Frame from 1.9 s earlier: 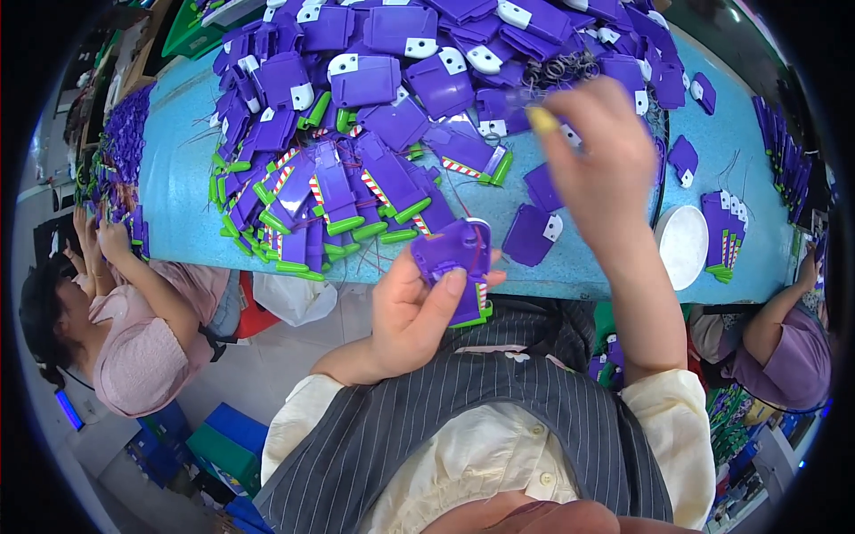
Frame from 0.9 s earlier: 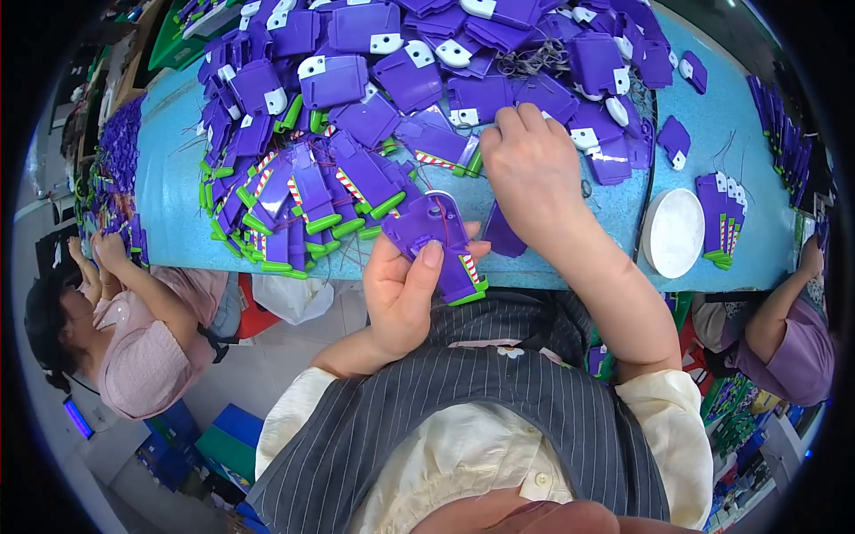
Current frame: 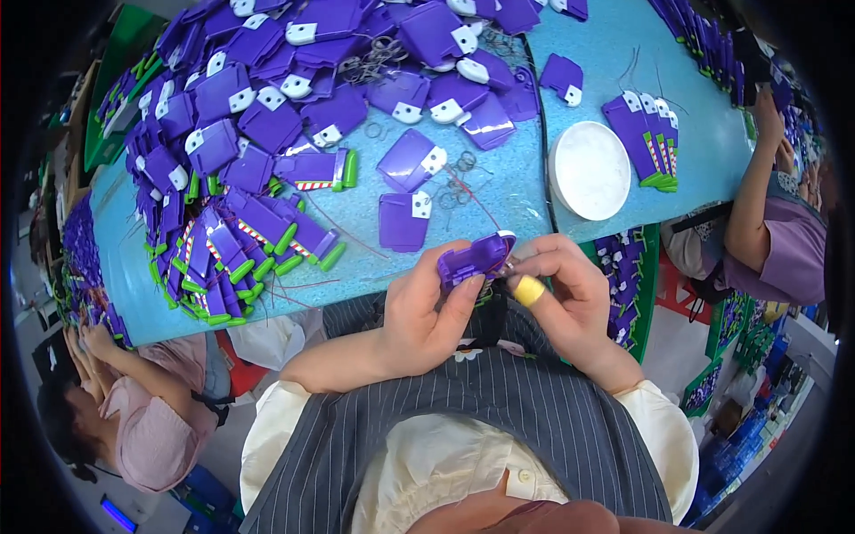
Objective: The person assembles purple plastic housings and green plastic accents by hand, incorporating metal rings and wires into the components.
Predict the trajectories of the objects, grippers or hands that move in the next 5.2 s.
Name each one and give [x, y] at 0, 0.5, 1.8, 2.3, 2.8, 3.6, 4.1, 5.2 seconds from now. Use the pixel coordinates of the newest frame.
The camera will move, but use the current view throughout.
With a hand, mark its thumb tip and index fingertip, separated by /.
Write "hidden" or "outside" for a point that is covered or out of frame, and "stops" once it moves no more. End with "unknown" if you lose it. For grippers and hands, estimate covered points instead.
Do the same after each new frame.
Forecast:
purple wing with green tip and striped sticker: [474, 267] [445, 282] [461, 322] [431, 337] [393, 327] [428, 321] [424, 304] [683, 165]
purple housing cover with white corner: [403, 222] [403, 222] [403, 222] [403, 222] [487, 188] [433, 279] [425, 293] [692, 128]
metal spring ring: [509, 267] [608, 192] [504, 292] [467, 328] [395, 265] hidden hidden hidden
left hand: [465, 283]/[472, 245] [437, 267]/[453, 230] [458, 330]/[481, 295] [422, 355]/[451, 322] [393, 327]/[397, 271] [430, 310]/[441, 282] [436, 318]/[442, 290] [467, 139]/[468, 105]
right hand: [522, 286]/[519, 271] [621, 211]/[627, 207] [517, 310]/[520, 272] [470, 288]/[461, 277] [489, 207]/[505, 177] [446, 284]/[447, 241] [444, 317]/[464, 287] [695, 151]/[705, 142]

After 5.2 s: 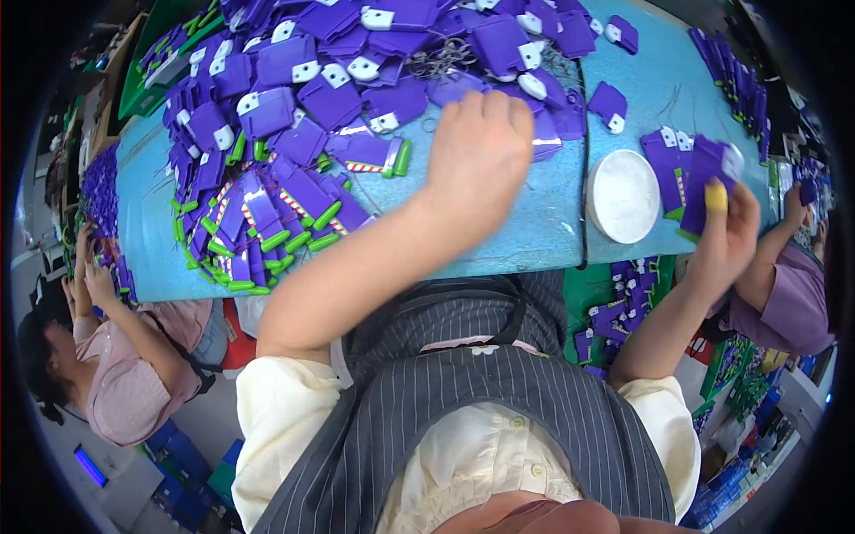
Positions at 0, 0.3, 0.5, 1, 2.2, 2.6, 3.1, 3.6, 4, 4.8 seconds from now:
purple wing with green tip and striped sticker: [703, 198] [673, 173] [659, 173] stops
purple wing with green tip and striped sticker: [366, 151] [366, 151] [366, 151] [366, 151] [415, 267] [448, 313] [427, 278] [431, 277] [407, 268] [369, 257]
purple housing cover with white corner: [715, 164] [665, 144] [650, 143] stops
purple housing cover with white corner: [456, 88] [440, 95] [541, 205] [424, 260] hidden [396, 212] stops
purple housing half with white corner: hidden hidden [544, 215] [422, 260] [397, 222] [469, 276] [418, 243] [439, 261] [391, 224] [341, 227]
left hand: [509, 150]/[514, 118] [480, 141]/[491, 115] [473, 243]/[496, 206] [408, 298]/[413, 237] [387, 239]/[411, 211] [457, 273]/[475, 268] [422, 268]/[431, 232] [442, 285]/[440, 247] [406, 249]/[407, 216] [353, 249]/[353, 211]
right hand: [715, 186]/[724, 178] [676, 157]/[690, 150] [587, 218]/[587, 178] [440, 302]/[424, 216] [450, 286]/[448, 279] [422, 175]/[402, 164] [470, 253]/[458, 227] [460, 238]/[463, 222] [455, 187]/[458, 162] [428, 169]/[432, 160]

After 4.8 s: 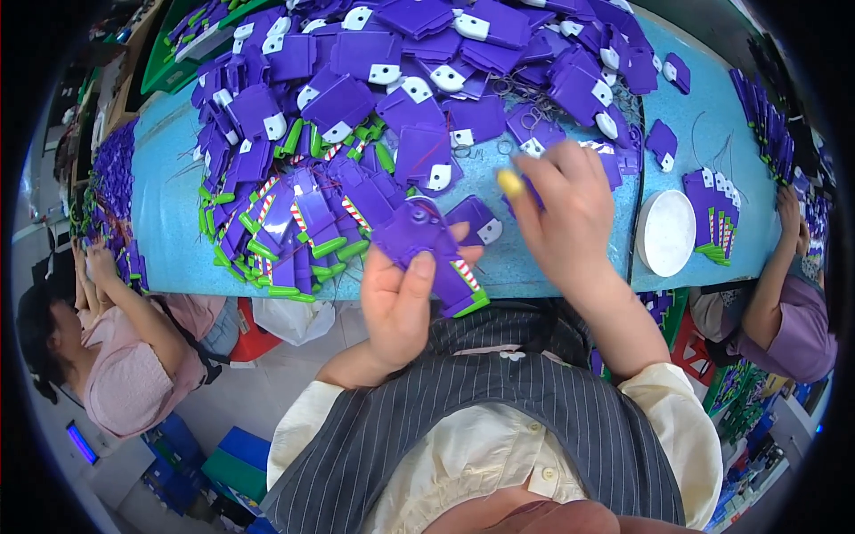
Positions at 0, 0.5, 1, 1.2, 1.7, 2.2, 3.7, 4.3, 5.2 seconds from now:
purple wing with green tip and striped sticker: [438, 267] [442, 267] [541, 278] [540, 295] [574, 314] [543, 317] [513, 342] [526, 308] [565, 294]
purple housing cover with white corner: [474, 222] [474, 222] [474, 222] [474, 222] [474, 222] [474, 222] [519, 297] [523, 294] [575, 283]
purple housing half with white corner: [414, 234] [406, 231] [528, 243] [531, 256] [576, 272] [552, 302] hidden [515, 302] [564, 292]
metal spring ring: hidden hidden hidden [680, 253] [621, 282] [578, 300] hidden hidden hidden
left hand: [426, 258]/[427, 218] [426, 256]/[416, 207] [529, 271]/[535, 230] [524, 278]/[536, 242] [566, 305]/[585, 266] [535, 329]/[553, 303] [501, 316]/[519, 292] [511, 308]/[522, 289] [512, 289]/[497, 229]
right hand: [511, 187]/[517, 178] [538, 213]/[560, 195] [678, 294]/[687, 288] [693, 269]/[698, 266] [634, 283]/[638, 280] [589, 297]/[600, 279] [526, 302]/[540, 250] [531, 316]/[547, 281] [597, 293]/[612, 261]

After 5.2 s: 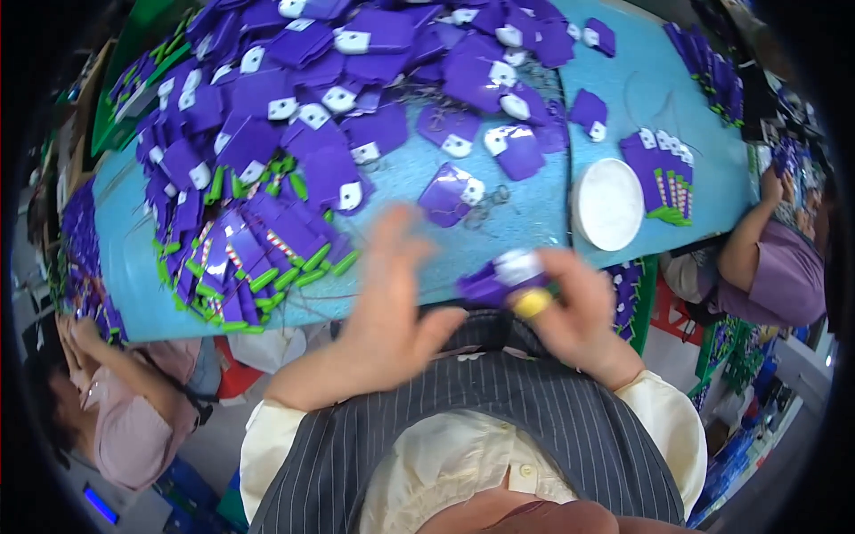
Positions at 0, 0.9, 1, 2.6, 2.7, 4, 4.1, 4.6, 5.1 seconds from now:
purple wing with green tip and striped sticker: [492, 290] [651, 186] stops
purple wing with green tip and striped sticker: hidden hidden hidden [436, 309] [430, 301] [405, 280] [409, 281] [365, 292] [412, 285]
purple housing cover with white corner: [501, 276] [642, 153] stops
purple housing cover with white corner: [334, 179] [443, 271] [434, 271] [410, 200] stops
purple housing half with white corner: hidden [431, 272] [422, 272] [442, 270] [432, 265] [412, 264] [416, 265] [341, 262] [396, 235]
left hand: [442, 291]/[413, 233] [428, 319]/[422, 232] [420, 315]/[412, 232] [442, 289]/[455, 271] [440, 286]/[453, 267] [409, 286]/[391, 256] [413, 289]/[395, 260] [348, 285]/[352, 244] [398, 254]/[425, 232]
right hand: [535, 282]/[546, 247] [443, 333]/[430, 245] [434, 328]/[424, 244] [448, 192]/[430, 174] [448, 205]/[433, 183] [435, 273]/[414, 243] [441, 275]/[420, 243] [397, 181]/[402, 160] [472, 264]/[461, 246]

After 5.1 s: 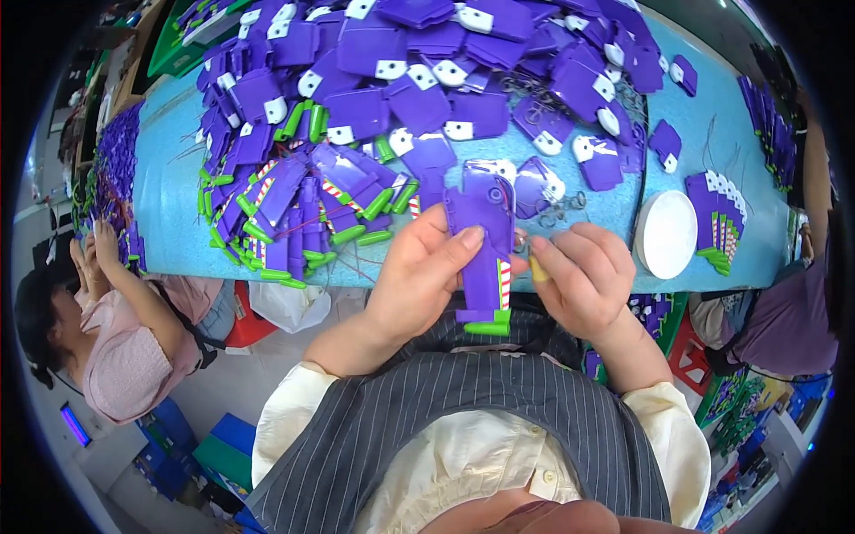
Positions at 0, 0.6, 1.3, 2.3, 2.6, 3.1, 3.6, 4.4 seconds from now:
purple wing with green tip and striped sticker: [484, 270] [540, 288] [549, 298] [486, 277] [465, 288] [489, 328] [509, 324] [526, 320]
purple housing cover with white corner: [489, 180] [489, 180] [489, 180] [489, 180] [489, 180] [533, 290] [525, 282] [532, 300]
purple housing half with white corner: [478, 216] [546, 250] [561, 266] [487, 241] [451, 251] [494, 284] [509, 285] [537, 286]
metal spring ring: [522, 240] [680, 243] [583, 274] [506, 232] [466, 236] [513, 267] hidden hidden
left hand: [478, 235]/[505, 220] [541, 276]/[558, 242] [543, 295]/[560, 264] [485, 280]/[492, 235] [454, 285]/[462, 239] [494, 326]/[504, 272] [518, 304]/[527, 280] [516, 318]/[528, 290]
right hand: [540, 261]/[539, 241] [683, 265]/[691, 257] [592, 289]/[595, 280] [505, 312]/[504, 261] [509, 316]/[484, 257] [547, 296]/[545, 267] [536, 289]/[534, 255] [550, 306]/[566, 294]

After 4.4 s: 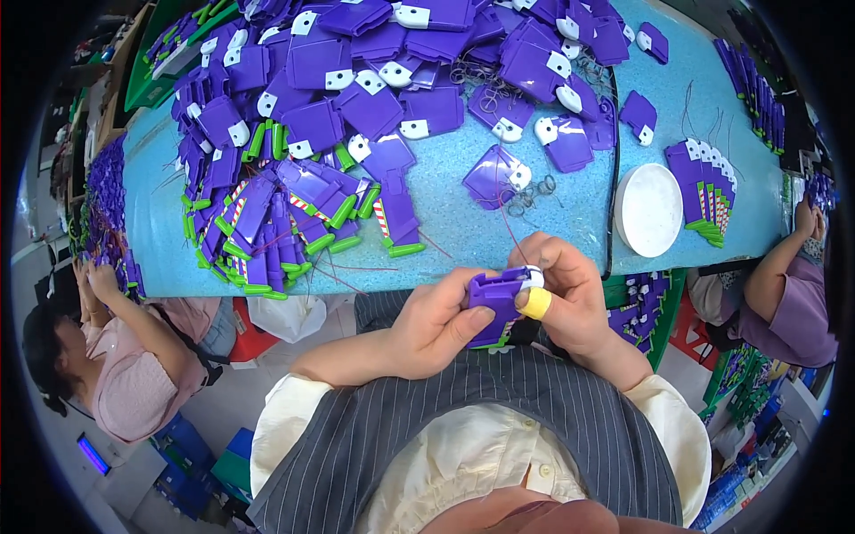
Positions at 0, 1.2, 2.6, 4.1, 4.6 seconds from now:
purple wing with green tip and striped sticker: [497, 314] [504, 300] [493, 310] [691, 193] [691, 193]
purple housing cover with white corner: [502, 292] [510, 288] [499, 310] [681, 159] [681, 159]
purple housing cover with white corner: hidden hidden hidden [534, 209] [474, 193]
purple housing half with white corner: hidden hidden hidden [493, 202] [344, 237]
left hand: [487, 312]/[498, 282] [507, 302]/[512, 285] [499, 316]/[504, 294] [461, 247]/[477, 206] [339, 236]/[347, 215]
right hand: [519, 297]/[536, 283] [518, 303]/[541, 291] [522, 315]/[506, 271] [488, 258]/[521, 173] [490, 235]/[468, 162]

